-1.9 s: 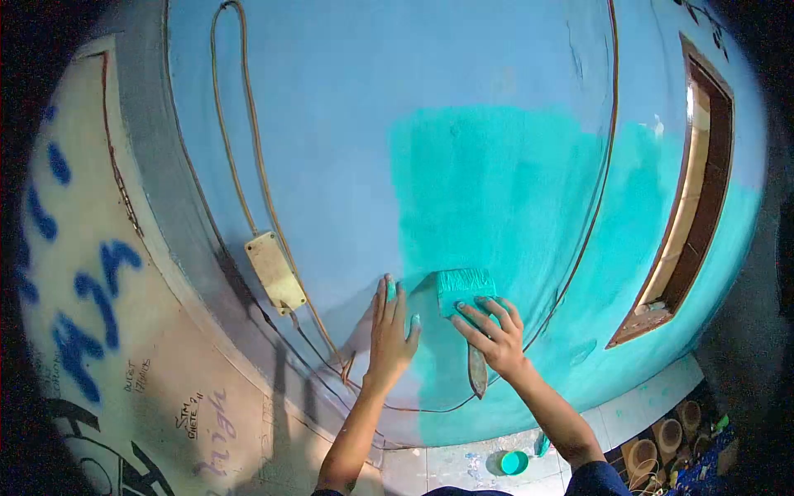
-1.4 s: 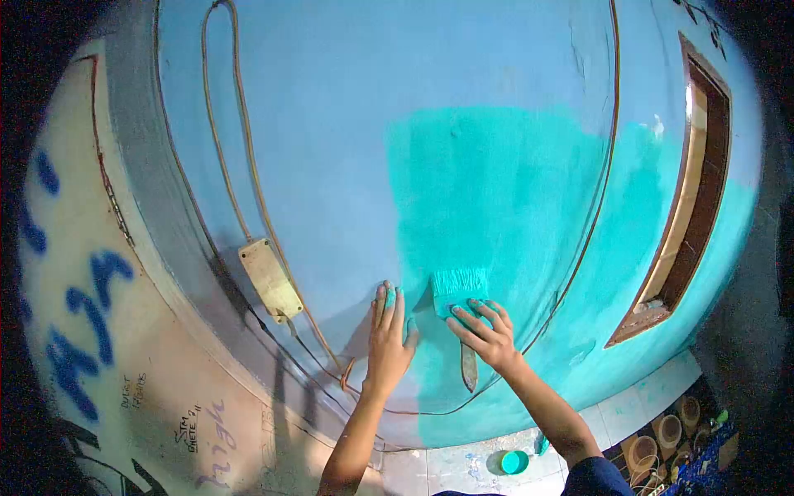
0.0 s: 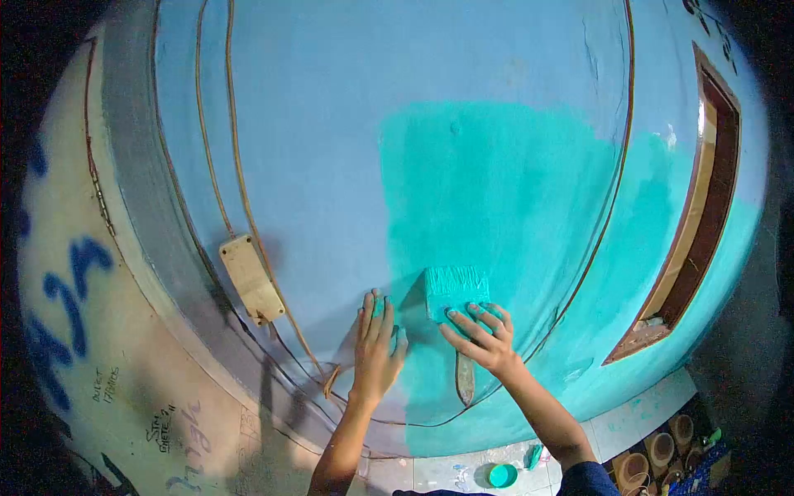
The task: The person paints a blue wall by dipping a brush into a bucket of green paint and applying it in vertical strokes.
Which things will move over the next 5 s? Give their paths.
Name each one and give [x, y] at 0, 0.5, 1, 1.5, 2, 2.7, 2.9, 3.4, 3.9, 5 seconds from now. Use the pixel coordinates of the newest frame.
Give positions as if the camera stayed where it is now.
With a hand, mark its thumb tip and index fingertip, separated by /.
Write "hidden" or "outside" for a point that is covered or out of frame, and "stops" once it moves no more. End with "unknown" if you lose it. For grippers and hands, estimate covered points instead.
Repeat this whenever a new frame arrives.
wide paintbrush: [460, 315] [456, 299] [459, 340] [458, 377] [412, 360] [397, 338] [403, 391] [392, 319] [400, 369] [404, 384]
left hand: [401, 337]/[386, 297] [398, 334]/[387, 298] [401, 335]/[388, 298] [402, 349]/[386, 312] [362, 350]/[357, 316] [354, 352]/[354, 318] [356, 355]/[357, 319] [350, 347]/[348, 311] [356, 357]/[356, 323] [366, 366]/[364, 335]
right hand: [455, 329]/[443, 326] [451, 314]/[437, 314] [453, 354]/[440, 354] [457, 390]/[441, 385] [414, 372]/[396, 356] [394, 349]/[384, 328] [406, 398]/[392, 380] [391, 330]/[380, 307] [402, 370]/[387, 346] [406, 389]/[390, 373]

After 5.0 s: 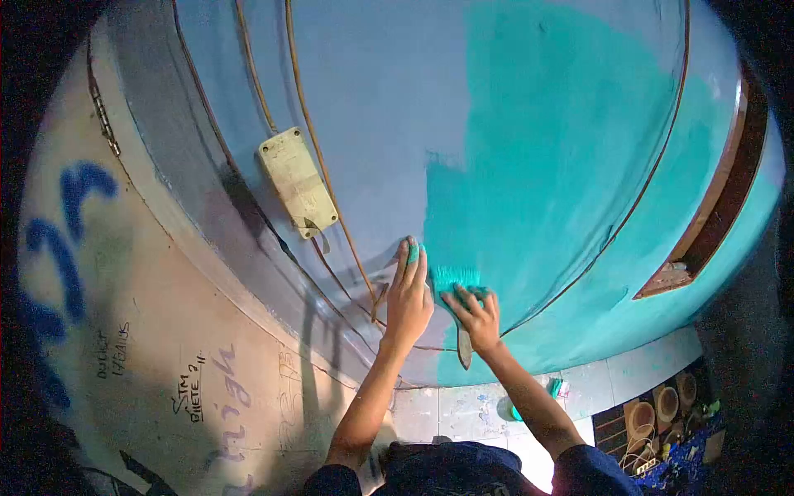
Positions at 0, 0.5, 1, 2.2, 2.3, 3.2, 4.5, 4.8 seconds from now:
wide paintbrush: [459, 303] [462, 294] [464, 316] [456, 130] [450, 191] [471, 62] [458, 305] [476, 243]
left hand: [420, 283]/[420, 246] [416, 282]/[419, 244] [422, 291]/[424, 254] [405, 215]/[407, 168] [402, 212]/[405, 164] [401, 161]/[402, 102] [404, 259]/[408, 219] [408, 262]/[410, 222]
right hand: [460, 308]/[445, 290] [460, 301]/[443, 280] [464, 317]/[448, 298] [453, 147]/[436, 116] [447, 199]/[428, 175] [468, 74]/[446, 30] [460, 303]/[442, 287] [475, 248]/[452, 220]

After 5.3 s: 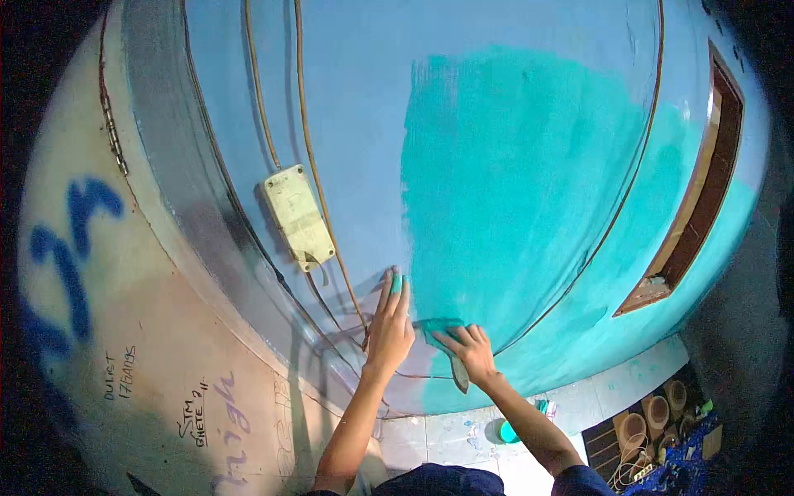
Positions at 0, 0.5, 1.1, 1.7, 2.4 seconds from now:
wide paintbrush: [452, 343] [442, 361] [439, 364] [447, 351] [459, 308]
left hand: [400, 311]/[404, 275] [410, 340]/[409, 310] [409, 344]/[410, 315] stops
right hand: [453, 346]/[433, 329] [443, 364]/[429, 350] [444, 367]/[426, 355] [452, 351]/[440, 335] [462, 314]/[450, 290]

